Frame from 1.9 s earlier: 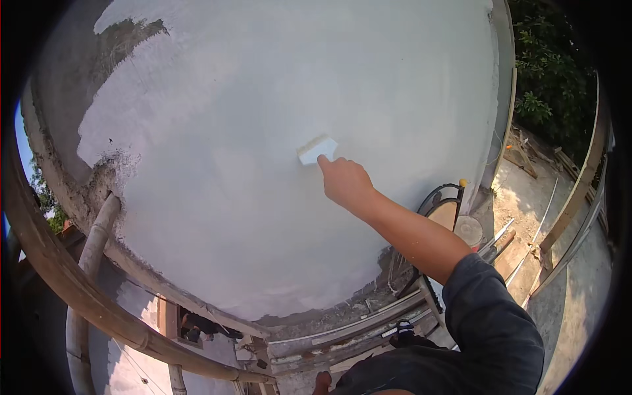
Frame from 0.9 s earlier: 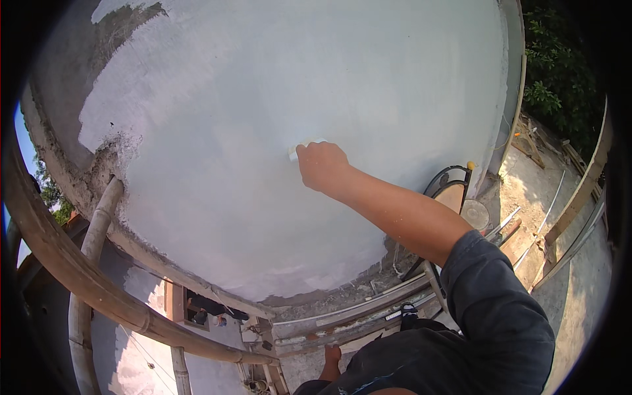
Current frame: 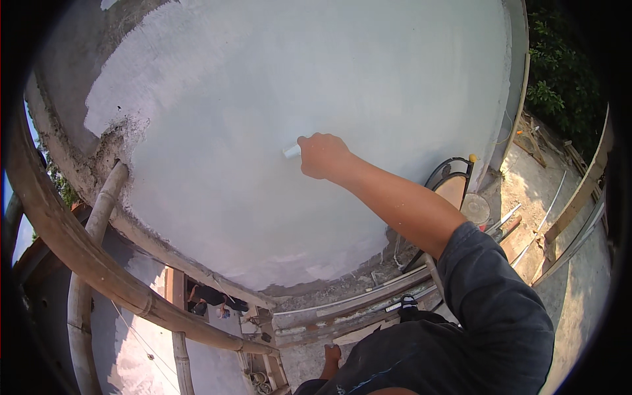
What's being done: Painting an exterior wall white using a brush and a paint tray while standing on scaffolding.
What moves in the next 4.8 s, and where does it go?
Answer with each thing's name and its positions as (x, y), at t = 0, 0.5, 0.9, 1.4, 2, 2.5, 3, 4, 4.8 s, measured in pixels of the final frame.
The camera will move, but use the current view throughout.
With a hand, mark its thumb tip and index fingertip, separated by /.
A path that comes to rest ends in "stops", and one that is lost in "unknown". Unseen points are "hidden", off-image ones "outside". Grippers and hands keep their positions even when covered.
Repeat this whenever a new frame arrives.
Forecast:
wide pale blue paintbrush: (293, 150) (258, 70) (292, 164) (289, 138) (396, 206) (474, 241) (451, 254) (432, 249) (433, 253)
left hand: (339, 346)/(334, 346) (343, 366)/(336, 362) (333, 356)/(325, 355) (327, 358)/(321, 360) (325, 370)/(319, 373) (338, 362)/(337, 363) (358, 353)/(352, 351) (369, 383)/(363, 381) (368, 386)/(363, 384)
right hand: (317, 159)/(310, 152) (285, 102)/(271, 87) (308, 194)/(300, 180) (312, 148)/(308, 132) (407, 229)/(415, 221) (475, 257)/(482, 251) (461, 259)/(459, 254) (440, 250)/(437, 249) (440, 253)/(436, 250)

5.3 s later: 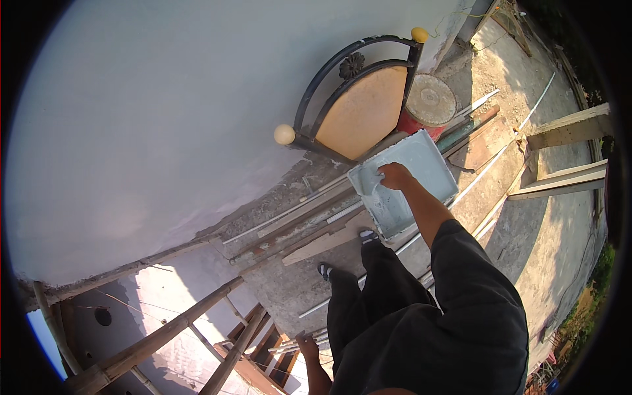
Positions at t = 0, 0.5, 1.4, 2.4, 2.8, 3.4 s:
wide pale blue paintbrush: (372, 181) (375, 193) (413, 220) (413, 219) (420, 206) (427, 177)
left hand: (309, 337)/(304, 332) (309, 338)/(305, 333) (376, 225)/(368, 223) (375, 225)/(374, 217) stops
right hand: (385, 183)/(379, 174) (382, 195)/(376, 185) (426, 237)/(429, 230) (425, 239)/(428, 229) (431, 229)/(437, 217) (442, 198)/(449, 200)

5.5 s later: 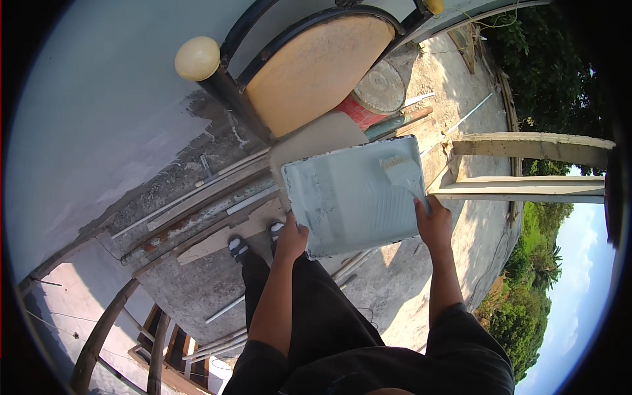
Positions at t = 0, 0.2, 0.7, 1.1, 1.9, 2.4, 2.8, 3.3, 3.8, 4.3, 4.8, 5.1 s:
wide pale blue paintbrush: (404, 175) (393, 175) (385, 177) (382, 164) (357, 167) (360, 184) (336, 176) (338, 187) (322, 181) (351, 189) (382, 205) (393, 195)
rectangular paint tray: (354, 197) (346, 202) (345, 202) (350, 204) (345, 197) (344, 194) (342, 187) (340, 188) (345, 191) (359, 202) (371, 233) (371, 233)
left hand: (302, 227)/(293, 210) (301, 231)/(290, 212) (300, 236)/(289, 216) (300, 234)/(288, 213) (299, 236)/(289, 219) (296, 238)/(284, 223) (301, 238)/(290, 225) (302, 236)/(290, 222) (301, 237)/(290, 223) (311, 234)/(298, 224) (222, 264)/(208, 251) (178, 307)/(170, 298)
right hand: (417, 202)/(425, 207) (407, 194)/(415, 197) (398, 185)/(406, 190) (394, 171)/(403, 168) (373, 185)/(382, 182) (379, 201)/(386, 193) (359, 189)/(364, 181) (358, 195)/(362, 187) (341, 195)/(347, 189) (368, 210)/(376, 205) (394, 233)/(394, 237) (401, 230)/(401, 236)

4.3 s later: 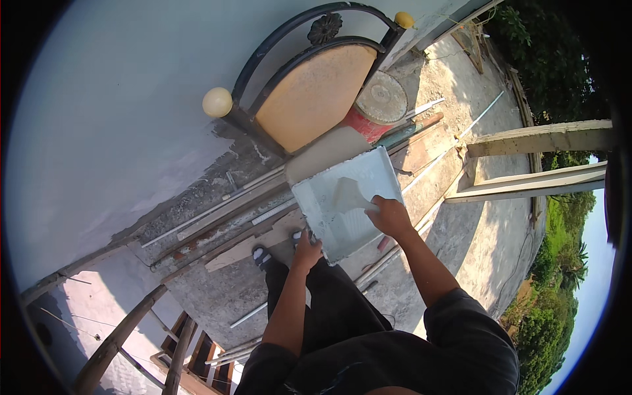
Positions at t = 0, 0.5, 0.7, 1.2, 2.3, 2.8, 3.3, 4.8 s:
wide pale blue paintbrush: (352, 197) (377, 208) (375, 195) (276, 174) hidden outside hidden hidden
rectangular paint tray: (348, 203) (360, 229) stops
left hand: (321, 240)/(310, 232) (242, 268)/(230, 258) (202, 309)/(195, 303) (224, 335)/(219, 332) (209, 318)/(204, 314) unknown
right hand: (368, 214)/(376, 209) (391, 233)/(392, 236) (387, 226)/(388, 231) (305, 224)/(306, 231) unknown

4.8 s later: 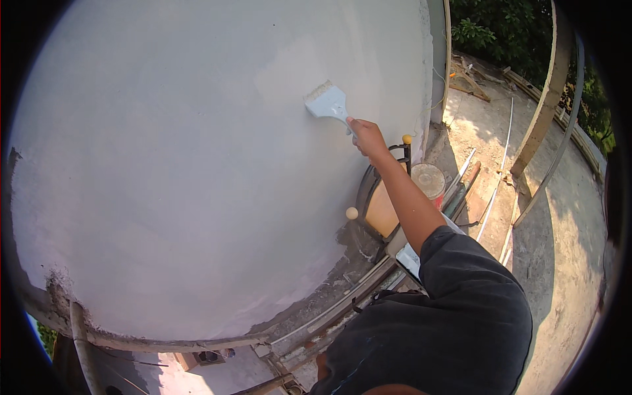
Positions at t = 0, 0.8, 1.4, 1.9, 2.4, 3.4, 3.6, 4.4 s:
wide pale blue paintbrush: (330, 104) (346, 139) (343, 110) (351, 83) (327, 51) (354, 43) (379, 105) (371, 73)
right hand: (349, 120)/(349, 134) (366, 147)/(368, 158) (364, 124)/(363, 138) (372, 81)/(372, 93) (358, 64)/(357, 80) (376, 58)/(373, 72) (395, 107)/(398, 117) (391, 83)/(392, 94)

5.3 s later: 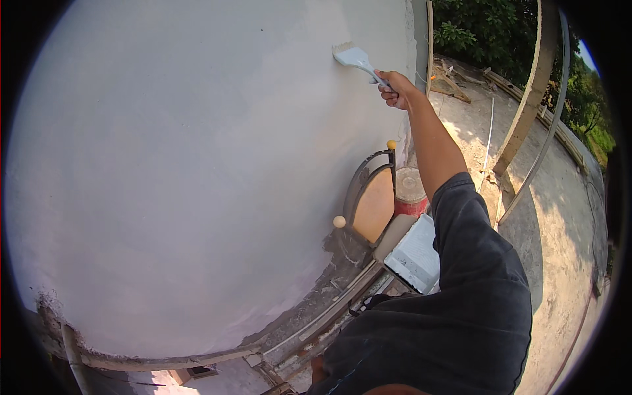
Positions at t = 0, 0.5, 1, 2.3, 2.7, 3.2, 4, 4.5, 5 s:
wide pale blue paintbrush: (354, 58) (361, 26) (377, 90) (289, 120) (275, 89) (283, 32) (304, 55) (250, 90) (290, 185)
left hand: (327, 363)/(322, 362) (328, 358)/(323, 357) (333, 353)/(328, 353) (335, 367)/(330, 365) (335, 371)/(330, 369) (338, 370)/(333, 368) (340, 368)/(336, 366) (345, 373)/(340, 371) (349, 366)/(344, 365)
right hand: (376, 71)/(375, 82) (382, 25)/(385, 35) (394, 91)/(393, 100) (317, 138)/(318, 158) (301, 108)/(301, 126) (315, 52)/(313, 73) (328, 75)/(325, 92) (287, 105)/(289, 128) (311, 198)/(314, 211)

